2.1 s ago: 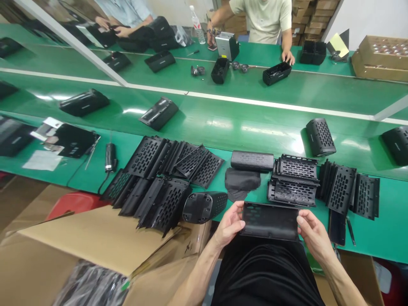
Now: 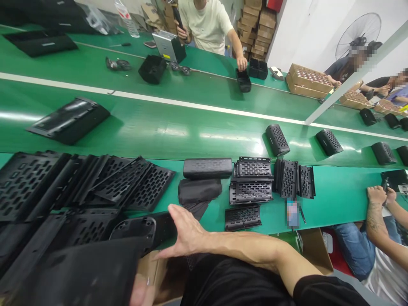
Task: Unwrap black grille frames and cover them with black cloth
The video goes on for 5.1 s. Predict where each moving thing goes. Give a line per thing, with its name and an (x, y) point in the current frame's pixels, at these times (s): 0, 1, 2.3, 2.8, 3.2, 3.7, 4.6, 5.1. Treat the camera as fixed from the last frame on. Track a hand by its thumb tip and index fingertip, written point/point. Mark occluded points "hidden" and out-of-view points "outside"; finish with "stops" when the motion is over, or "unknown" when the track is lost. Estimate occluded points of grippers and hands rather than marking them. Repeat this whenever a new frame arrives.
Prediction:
black grille frame lined with cloth: hidden (114, 277) (230, 213) (221, 196) (234, 184) (236, 180) (231, 187) (233, 181)
black speaker housing: (144, 232) (238, 224) (243, 195) (223, 174) (241, 170) (234, 163) (230, 173) (229, 170)
right hand: (150, 270)/(166, 207) (240, 190)/(228, 203) (230, 182)/(238, 147) (239, 199)/(264, 154) (254, 193)/(267, 164) (248, 190)/(260, 148) (255, 180)/(261, 152) (257, 167)/(259, 153)

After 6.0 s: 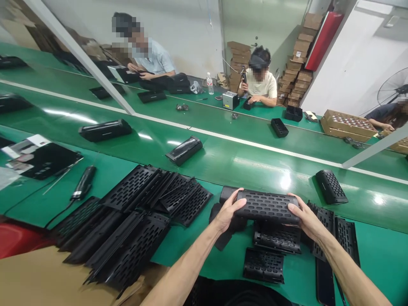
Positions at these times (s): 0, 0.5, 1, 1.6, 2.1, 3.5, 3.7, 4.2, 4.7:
black grille frame lined with cloth: (266, 207) (276, 174) (282, 177) (291, 181) stops
black speaker housing: (266, 209) (276, 176) (281, 179) (290, 182) stops
black grille frame: (263, 265) (263, 265) (263, 265) (263, 265) (263, 265) (252, 272) (251, 272) (249, 273) (246, 269)
black cloth piece: (218, 214) (218, 214) (218, 214) (218, 214) (253, 261) (252, 272) (249, 272) (245, 275) (242, 271)
left hand: (245, 201)/(244, 189) (246, 181)/(237, 171) (225, 220)/(224, 224) (230, 241)/(229, 247) (241, 261)/(240, 265) (236, 258)/(232, 251) (232, 258)/(229, 251) (225, 265)/(226, 252) (221, 264)/(223, 247)
right hand: (290, 204)/(287, 194) (287, 183)/(293, 177) unknown

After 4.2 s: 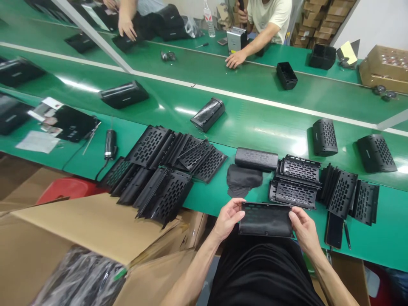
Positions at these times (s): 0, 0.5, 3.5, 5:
black grille frame: (266, 220) (262, 218) (211, 208) (276, 207)
black cloth piece: (266, 222) (264, 217) (254, 176) hidden
black speaker housing: (208, 114) (208, 114) hidden (280, 214)
left hand: (245, 213)/(244, 203) (241, 211)/(241, 199) (217, 188)/(240, 161) (241, 171)/(250, 145)

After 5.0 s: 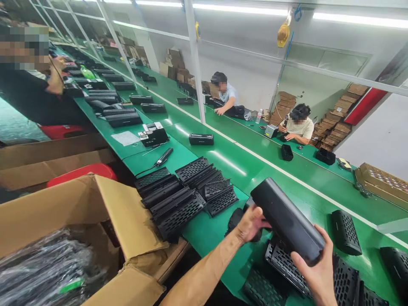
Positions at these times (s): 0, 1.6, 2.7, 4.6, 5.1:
black grille frame: (280, 234) (274, 238) (280, 245) hidden hidden
black speaker housing: (287, 221) (276, 225) (281, 237) hidden hidden
left hand: (260, 209)/(266, 196) (251, 230)/(251, 199) (262, 220)/(263, 211) outside/(239, 295) unknown
right hand: (292, 248)/(313, 227) (295, 241)/(304, 210) (306, 248)/(304, 234) unknown

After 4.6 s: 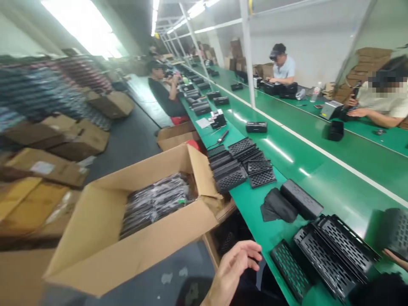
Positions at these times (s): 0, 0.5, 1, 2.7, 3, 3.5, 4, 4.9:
clear plastic bag: (172, 189) (172, 189) (172, 189) (149, 205) (172, 201) (179, 190) (186, 189) (183, 182)
stack of black grille frames: hidden hidden hidden (123, 210) (138, 210) (141, 196) (157, 194) (144, 192)

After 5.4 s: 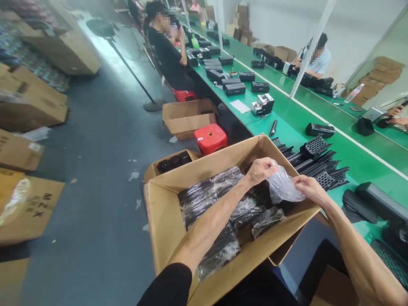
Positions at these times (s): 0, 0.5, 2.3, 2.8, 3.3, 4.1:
clear plastic bag: (284, 184) (291, 186) (282, 164) (332, 167) (356, 242) (319, 238)
plastic-wrapped pack of grille frames: (268, 221) (268, 221) (268, 221) (268, 221) (273, 211) (288, 189)
left hand: (283, 169)/(272, 174) (271, 176)/(265, 173) (280, 145)/(279, 144) (278, 186)/(274, 185) (278, 206)/(272, 211) (270, 181)/(262, 164)
right hand: (295, 186)/(295, 186) (304, 177)/(298, 173) (295, 158)/(297, 159) (357, 157)/(373, 156) (378, 242)/(372, 241) (295, 178)/(294, 175)

